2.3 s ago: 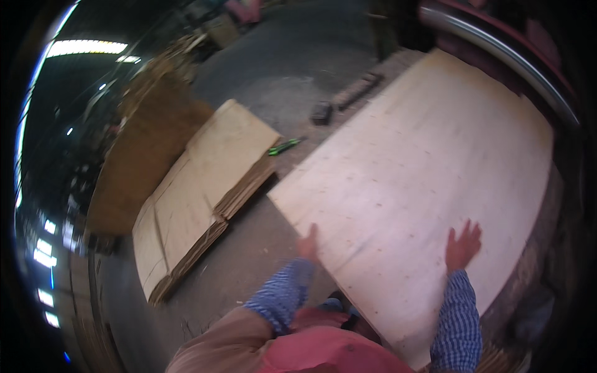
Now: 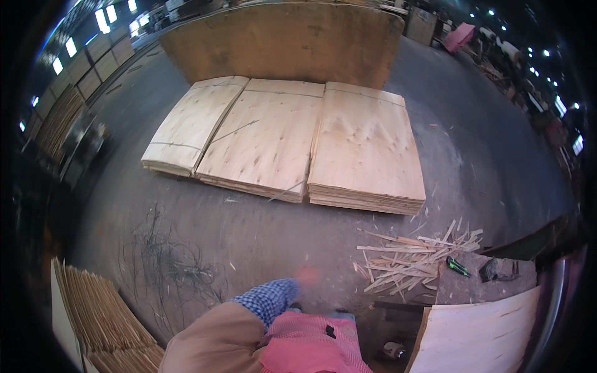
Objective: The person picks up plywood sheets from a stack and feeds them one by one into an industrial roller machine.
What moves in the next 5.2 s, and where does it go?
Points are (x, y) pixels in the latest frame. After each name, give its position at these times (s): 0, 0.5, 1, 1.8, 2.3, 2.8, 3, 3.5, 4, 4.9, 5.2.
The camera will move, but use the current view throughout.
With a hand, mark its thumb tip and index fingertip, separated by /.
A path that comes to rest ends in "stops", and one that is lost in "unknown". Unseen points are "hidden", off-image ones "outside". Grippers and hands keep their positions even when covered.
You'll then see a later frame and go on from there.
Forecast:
pale plywood sheet with brown smudges: (364, 140) (364, 140) (364, 142) (366, 136) (353, 164) (354, 190) (352, 194) (348, 188) (349, 172) (370, 198) (433, 251)
left hand: (311, 269)/(313, 268) (271, 238)/(272, 246) (313, 195)/(314, 208) (329, 175)/(329, 178) (297, 226)/(301, 229) (244, 227)/(247, 220) (264, 201)/(260, 206) (272, 199)/(271, 198) (271, 179)/(270, 174) (251, 190)/(263, 182) (300, 241)/(311, 228)
right hand: outside (380, 231)/(384, 231) (369, 198)/(365, 200) (380, 185)/(376, 187) (356, 243)/(349, 244) (393, 234)/(405, 235) (397, 228)/(397, 235) (398, 226)/(400, 230) (402, 224)/(401, 225) (397, 312)/(404, 312) outside

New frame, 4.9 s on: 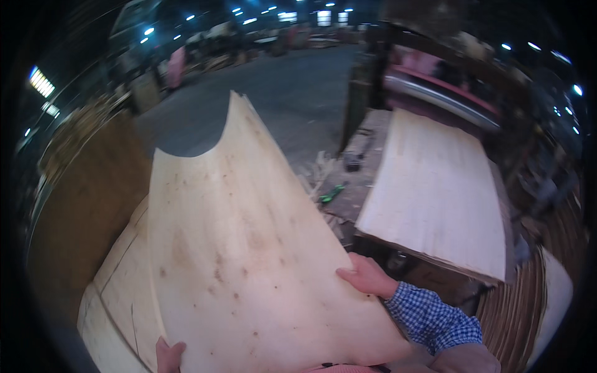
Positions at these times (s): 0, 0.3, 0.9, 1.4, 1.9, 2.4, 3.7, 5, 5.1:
pale plywood sheet with brown smudges: (238, 252) (549, 242) (522, 176) (491, 153) (509, 158) (516, 173) (494, 143) (501, 124) hidden
orange-grained plywood sheet with many small knots: hidden hidden hidden hidden hidden hidden (456, 223) (514, 173) (519, 168)
left hand: (184, 346)/(181, 333) (236, 332)/(230, 318) (404, 196)/(399, 187) (372, 201)/(355, 198) (399, 220)/(391, 206) (423, 271)/(415, 270) (450, 184)/(439, 183) (431, 264)/(429, 261) (428, 269)/(426, 263)
right hand: (340, 270)/(345, 263) (434, 280)/(434, 273) (520, 229)/(517, 228) (491, 262)/(502, 258) (505, 250)/(509, 249) (521, 232)/(515, 228) (501, 275)/(506, 268) (523, 252)/(516, 249) (529, 245)/(522, 239)

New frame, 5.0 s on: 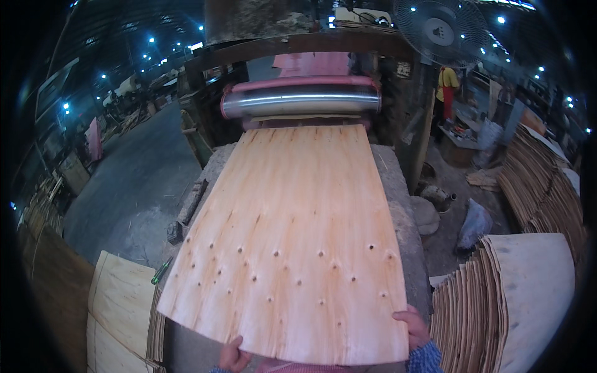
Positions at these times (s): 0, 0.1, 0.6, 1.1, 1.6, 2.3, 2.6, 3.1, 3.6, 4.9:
orange-grained plywood sheet with many small knots: (298, 219) (291, 216) (292, 168) (309, 139) (309, 139) hidden hidden hidden hidden hidden
pale plywood sheet with wavy grain: hidden hidden (298, 297) (298, 297) (302, 229) (292, 208) (288, 181) (298, 144) (298, 144) hidden
pale plywood sheet with wavy grain: hidden hidden hidden hidden hidden (295, 339) (295, 339) (295, 339) (297, 232) (291, 170)
left hand: (240, 336)/(247, 329) (241, 340)/(245, 331) (266, 241)/(268, 241) (250, 283)/(262, 284) (224, 313)/(235, 308) (237, 309)/(244, 300) (253, 262)/(256, 259) (263, 259)/(268, 261) (231, 329)/(250, 335) (277, 240)/(277, 232)
right hand: (396, 315)/(387, 305) (400, 310)/(390, 296) (380, 318)/(389, 309) (392, 310)/(396, 302) (397, 301)/(388, 297) (407, 275)/(399, 275) (386, 313)/(389, 304) (396, 315)/(404, 306) (399, 301)/(392, 291) (391, 310)/(394, 303)

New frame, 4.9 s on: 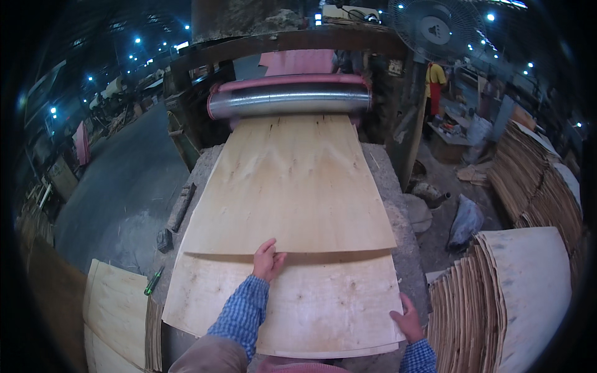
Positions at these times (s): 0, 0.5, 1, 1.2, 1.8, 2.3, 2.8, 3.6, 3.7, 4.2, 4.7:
pale plywood sheet with wavy grain: (291, 177) (322, 158) (322, 158) (322, 158) hidden hidden hidden hidden hidden hidden hidden
pale plywood sheet with wavy grain: (298, 297) (290, 247) (291, 230) (295, 234) (289, 201) (288, 171) (303, 121) (303, 121) (303, 121) hidden hidden
plywood sheet with a central knot hole: hidden hidden hidden hidden (293, 326) (293, 326) (297, 250) (289, 226) (290, 225) (284, 212) (288, 177)
left hand: (274, 245)/(273, 237) (248, 344)/(267, 349) (234, 322)/(241, 314) (237, 340)/(245, 332) (239, 282)/(244, 275) (251, 238)/(258, 244) (234, 343)/(251, 350) (241, 343)/(251, 346) (244, 343)/(253, 347) (244, 315)/(251, 314) (258, 243)/(265, 247)
right hand: (392, 312)/(394, 305) (391, 301)/(383, 289) (389, 312)/(384, 308) (401, 318)/(396, 314) (402, 304)/(399, 296) (391, 321)/(398, 310) (391, 299)/(387, 281) (391, 318)/(386, 309) (388, 323)/(383, 313) (385, 287)/(381, 285) (379, 324)/(389, 309)

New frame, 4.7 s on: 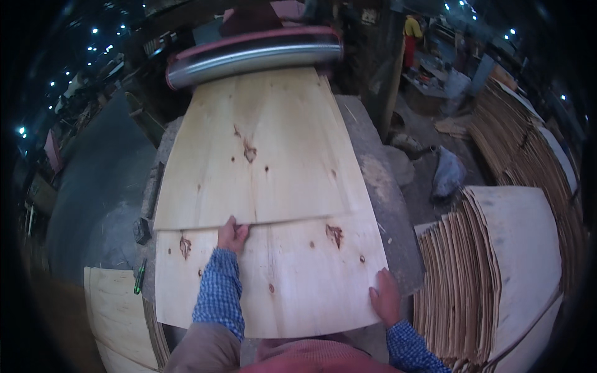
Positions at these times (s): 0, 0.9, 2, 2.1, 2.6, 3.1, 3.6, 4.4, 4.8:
plywood sheet with a central knot hole: (254, 140) (264, 90) hidden hidden hidden hidden hidden hidden hidden
plywood sheet with two large dark knots: (280, 270) (261, 209) (255, 164) (264, 145) (313, 108) (313, 108) (313, 108) hidden hidden
plywood sheet with brown streaks: hidden hidden (289, 308) (289, 308) (289, 308) (319, 242) (269, 218) (259, 159) (252, 132)
left hand: (233, 217)/(240, 220) (229, 322)/(230, 309) (234, 281)/(241, 276) (234, 261)/(241, 257) (229, 223)/(235, 225) (211, 335)/(226, 334) (204, 319)/(214, 306) (206, 241)/(217, 230) (228, 216)/(218, 214)
right hand: (372, 289)/(381, 273) (385, 277)/(380, 272) (378, 241)/(385, 231) (374, 257)/(381, 243) (376, 281)/(382, 275) (380, 271)/(368, 259) (374, 281)/(369, 274) (383, 293)/(384, 278) (378, 294)/(379, 288)

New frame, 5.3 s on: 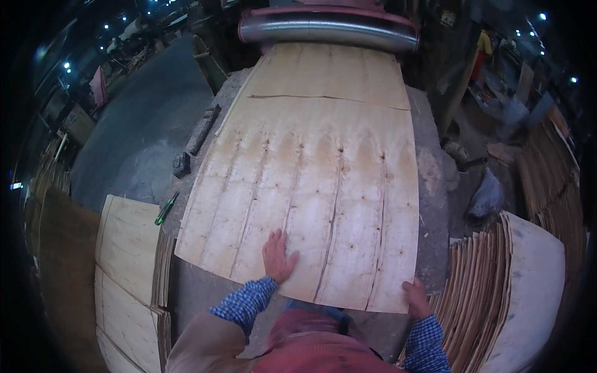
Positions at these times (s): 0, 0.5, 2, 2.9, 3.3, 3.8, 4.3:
plywood sheet with long splits: (308, 182) (316, 166) (330, 94) (330, 94) hidden hidden hidden
plywood sheet with short slits and knots: hidden hidden (313, 203) (320, 166) (341, 152) (333, 104) (401, 58)
whitish plywood sheet: hidden hidden hidden hidden hidden (314, 259) (322, 208)
left hand: (297, 255)/(284, 236) (226, 281)/(247, 276) (262, 176)/(266, 180) (244, 270)/(252, 263) (245, 268)/(256, 262) (272, 196)/(278, 194) (263, 201)/(274, 205)
right hand: (404, 284)/(401, 277) (422, 284)/(415, 265) (403, 276)/(412, 266) (408, 263)/(404, 258) (417, 245)/(412, 239) (395, 276)/(406, 262) (400, 273)/(406, 268)

